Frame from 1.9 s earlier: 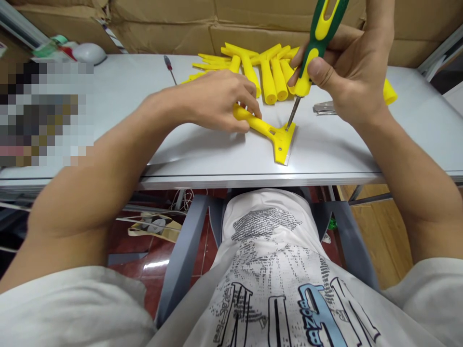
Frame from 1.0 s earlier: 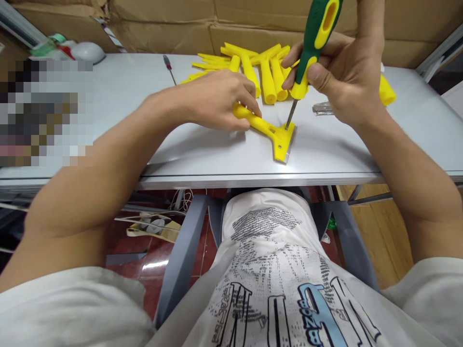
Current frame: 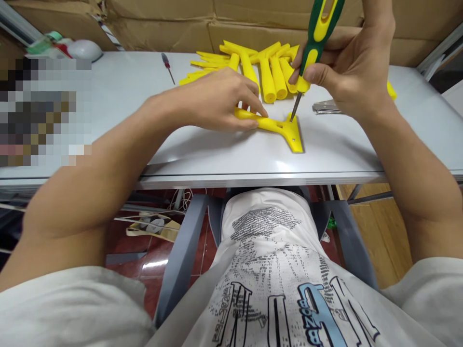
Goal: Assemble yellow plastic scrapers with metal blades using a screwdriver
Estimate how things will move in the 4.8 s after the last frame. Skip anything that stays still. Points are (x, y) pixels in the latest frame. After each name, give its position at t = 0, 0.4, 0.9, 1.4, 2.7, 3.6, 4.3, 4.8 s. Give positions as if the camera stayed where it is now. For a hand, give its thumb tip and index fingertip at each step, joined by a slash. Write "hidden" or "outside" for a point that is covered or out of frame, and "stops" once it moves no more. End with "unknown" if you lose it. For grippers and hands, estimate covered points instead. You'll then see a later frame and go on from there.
green and yellow screwdriver: (311, 56) (312, 54) (312, 53) (311, 58) (303, 63) (305, 62) (307, 61) (308, 58)
yellow scraper with blade: (266, 123) (267, 139) (267, 133) (261, 127) (260, 123) (261, 124) (263, 124) (263, 129)
left hand: (262, 132)/(267, 124) (270, 140)/(277, 140) (272, 142)/(279, 132) (257, 134)/(266, 128) (251, 123)/(268, 124) (258, 123)/(271, 125) (273, 128)/(271, 126) (275, 136)/(273, 132)
right hand: (298, 79)/outside (302, 67)/outside (291, 67)/outside (312, 71)/outside (302, 98)/outside (299, 94)/outside (293, 95)/outside (293, 73)/outside

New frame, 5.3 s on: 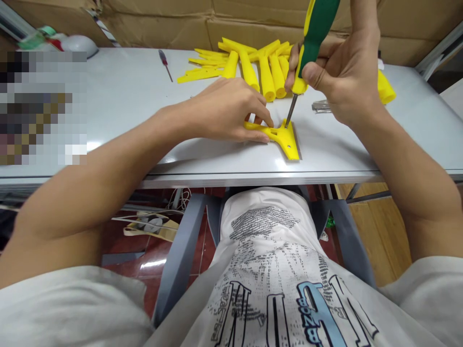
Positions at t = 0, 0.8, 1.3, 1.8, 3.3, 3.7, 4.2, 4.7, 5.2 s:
green and yellow screwdriver: (318, 45) (334, 25) (315, 102) stops
yellow scraper with blade: (263, 131) (256, 126) (238, 111) (231, 104) (228, 74) (234, 24) outside outside outside
black and white card sleeve: hidden hidden (329, 52) (327, 59) (344, 18) (316, 14) (315, 19) (309, 27) (311, 23)
left hand: (271, 139)/(271, 135) (264, 138)/(261, 131) (266, 108)/(256, 101) (262, 82)/(258, 83) (257, 22)/(229, 31) outside outside outside outside/(165, 7)

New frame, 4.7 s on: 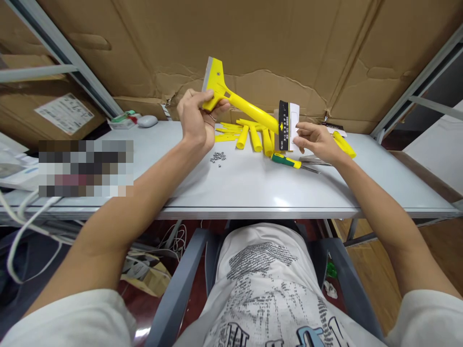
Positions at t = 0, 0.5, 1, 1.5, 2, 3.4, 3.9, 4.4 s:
yellow scraper with blade: (242, 104) (250, 104) (254, 110) (284, 146) (300, 162) (307, 145) hidden hidden
black and white card sleeve: (289, 126) (290, 125) (288, 129) (280, 140) (279, 141) (284, 121) hidden hidden
left hand: (221, 86)/(200, 105) (232, 102)/(213, 115) (236, 98)/(214, 111) (268, 134)/(247, 136) (274, 132)/(265, 145) (256, 133)/(256, 124) (253, 134)/(255, 125) (242, 127)/(248, 121)
right hand: (289, 141)/(290, 133) (283, 145)/(293, 123) (286, 138)/(286, 122) (279, 152)/(280, 130) (276, 152)/(280, 131) (288, 135)/(291, 122) unknown

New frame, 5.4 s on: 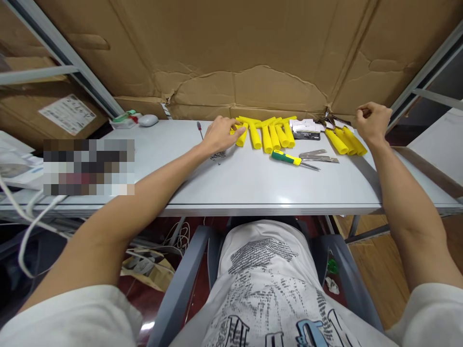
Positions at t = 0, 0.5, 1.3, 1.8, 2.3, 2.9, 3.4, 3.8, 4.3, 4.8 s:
yellow plastic scraper handle: (255, 134) (255, 134) (254, 133) (269, 103) (282, 125) (248, 169) (242, 180) (241, 180) (242, 174) (244, 169)
metal scraper blade: hidden hidden hidden hidden hidden hidden hidden (318, 156) (316, 152) (312, 132)
left hand: (242, 128)/(240, 126) (257, 148)/(264, 134) (256, 142)/(262, 137) (254, 134)/(266, 129) (260, 135)/(268, 139) (226, 164)/(219, 158) (236, 163)/(229, 158) (264, 182)/(266, 170) (267, 179)/(270, 163) (264, 174)/(273, 149)
right hand: (360, 113)/(355, 110) (352, 115)/(346, 114) (347, 118)/(341, 118) (330, 99)/(327, 103) (303, 126)/(306, 119) (276, 168)/(274, 171) (284, 165)/(272, 172) (314, 156)/(310, 152) (309, 153)/(316, 149) (303, 137)/(310, 134)

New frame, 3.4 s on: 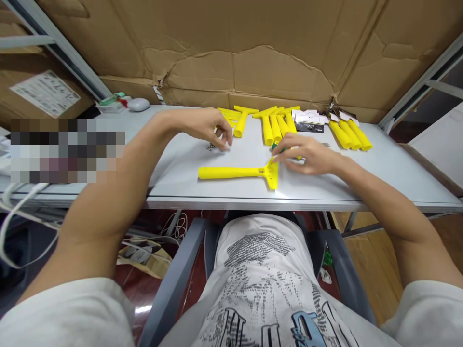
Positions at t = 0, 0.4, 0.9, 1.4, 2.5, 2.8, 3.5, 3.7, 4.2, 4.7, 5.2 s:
yellow plastic scraper handle: (240, 173) (239, 172) (240, 166) (242, 160) (245, 162) (245, 161) (251, 150) (251, 150) (250, 139) (249, 156) (238, 168)
metal scraper blade: hidden (320, 150) (318, 146) (317, 123) (293, 134) (296, 135) (285, 134) (282, 131) (273, 129) (276, 149) (269, 167)
left hand: (234, 154)/(227, 148) (264, 175)/(265, 163) (266, 172)/(270, 155) (264, 167)/(274, 140) (266, 165)/(277, 140) (266, 164)/(278, 138) (284, 145)/(271, 130) (289, 140)/(271, 131) (287, 135)/(264, 133) (279, 153)/(263, 149) (269, 167)/(257, 162)
right hand: (284, 158)/(272, 165) (316, 149)/(311, 145) (311, 146)/(319, 142) (307, 129)/(314, 126) (287, 131)/(295, 132) (285, 129)/(295, 134) (286, 153)/(279, 149) (284, 153)/(276, 149) (283, 150)/(271, 139) (283, 136)/(280, 116) (283, 138)/(280, 140)

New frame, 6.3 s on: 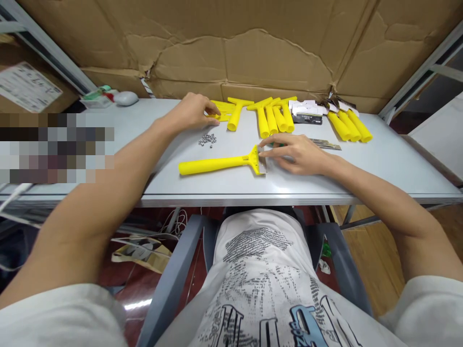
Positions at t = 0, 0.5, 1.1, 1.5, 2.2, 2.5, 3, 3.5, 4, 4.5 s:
metal scraper blade: (261, 159) (262, 165) (263, 165) (263, 165) (266, 168) (266, 168) (265, 167) stops
flat yellow clamp plate: (216, 118) (218, 115) (252, 129) (247, 134) (258, 160) (259, 162) (259, 161) (257, 162) stops
left hand: (231, 128)/(217, 116) (229, 118)/(213, 114) (263, 133)/(244, 119) (253, 135)/(254, 130) (259, 163)/(253, 145) (260, 164)/(254, 151) (243, 172)/(250, 156) (243, 171)/(248, 156) stops
right hand: (275, 155)/(257, 159) (277, 159)/(258, 168) (276, 156)/(262, 158) (276, 157)/(252, 151) (266, 159)/(256, 153) (264, 161)/(258, 160) (261, 161)/(259, 164) (263, 158)/(263, 165) (260, 158)/(262, 165) (258, 176)/(253, 162)

